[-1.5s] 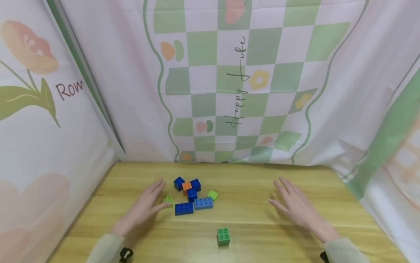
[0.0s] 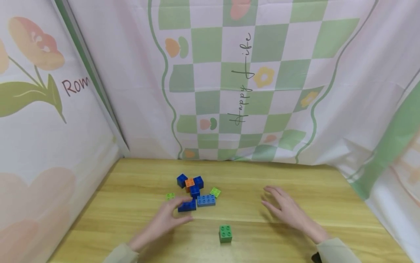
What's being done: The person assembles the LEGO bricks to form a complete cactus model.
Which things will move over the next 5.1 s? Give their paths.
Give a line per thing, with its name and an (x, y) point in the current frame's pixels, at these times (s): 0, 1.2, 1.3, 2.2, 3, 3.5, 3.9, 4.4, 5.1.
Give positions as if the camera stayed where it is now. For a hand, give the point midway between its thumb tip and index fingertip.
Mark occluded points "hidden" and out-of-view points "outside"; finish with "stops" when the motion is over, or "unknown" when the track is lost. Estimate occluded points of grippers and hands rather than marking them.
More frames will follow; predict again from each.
left hand: (201, 208) (216, 224) (217, 224) (229, 230) stops
right hand: (272, 195) (259, 198) (258, 199) (247, 200) (234, 200) (228, 201) (227, 201) (223, 199) (222, 199)

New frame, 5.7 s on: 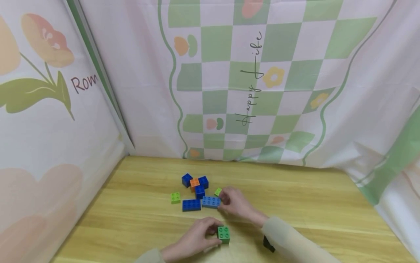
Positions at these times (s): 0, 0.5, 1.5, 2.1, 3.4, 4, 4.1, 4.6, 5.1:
light blue long LEGO brick: (211, 202) (211, 202) (218, 206) (222, 207) (229, 216) (225, 223) (225, 224) stops
right hand: (227, 203) (226, 203) (231, 205) (237, 207) (244, 218) (241, 224) (241, 225) stops

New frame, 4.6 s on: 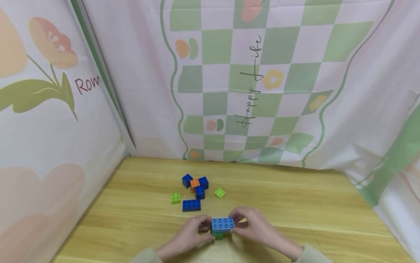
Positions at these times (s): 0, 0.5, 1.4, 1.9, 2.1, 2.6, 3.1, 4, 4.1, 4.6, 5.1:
right hand: (239, 225) (238, 226) (234, 226) (230, 226) stops

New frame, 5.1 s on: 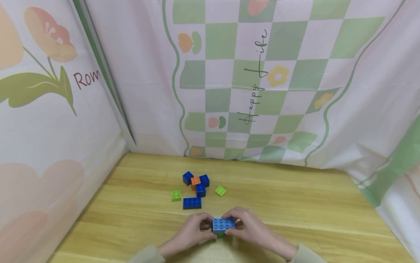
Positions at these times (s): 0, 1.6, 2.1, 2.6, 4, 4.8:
left hand: (226, 229) (226, 228) (226, 228) (224, 229) (202, 204) (184, 190)

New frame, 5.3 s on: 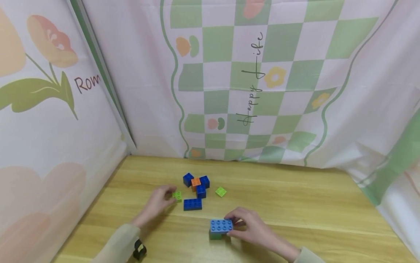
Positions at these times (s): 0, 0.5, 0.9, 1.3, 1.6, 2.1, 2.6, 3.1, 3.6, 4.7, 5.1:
lime green square LEGO brick: (177, 197) (177, 197) (176, 197) (176, 196) (178, 194) (184, 197) (191, 201) (199, 207) (206, 211) (214, 221) (215, 222)
left hand: (186, 195) (186, 196) (185, 197) (186, 196) (186, 195) (193, 197) (200, 201) (208, 206) (215, 211) (223, 220) (224, 223)

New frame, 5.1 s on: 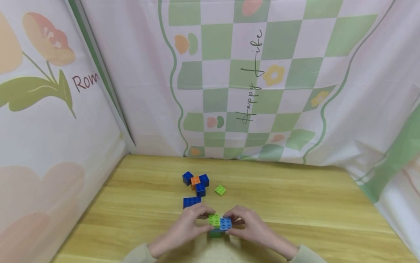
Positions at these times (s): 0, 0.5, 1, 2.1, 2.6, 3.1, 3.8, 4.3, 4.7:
left hand: (224, 221) (225, 222) (225, 222) (226, 222) (225, 222) (225, 223) (217, 215) (204, 203) (199, 200)

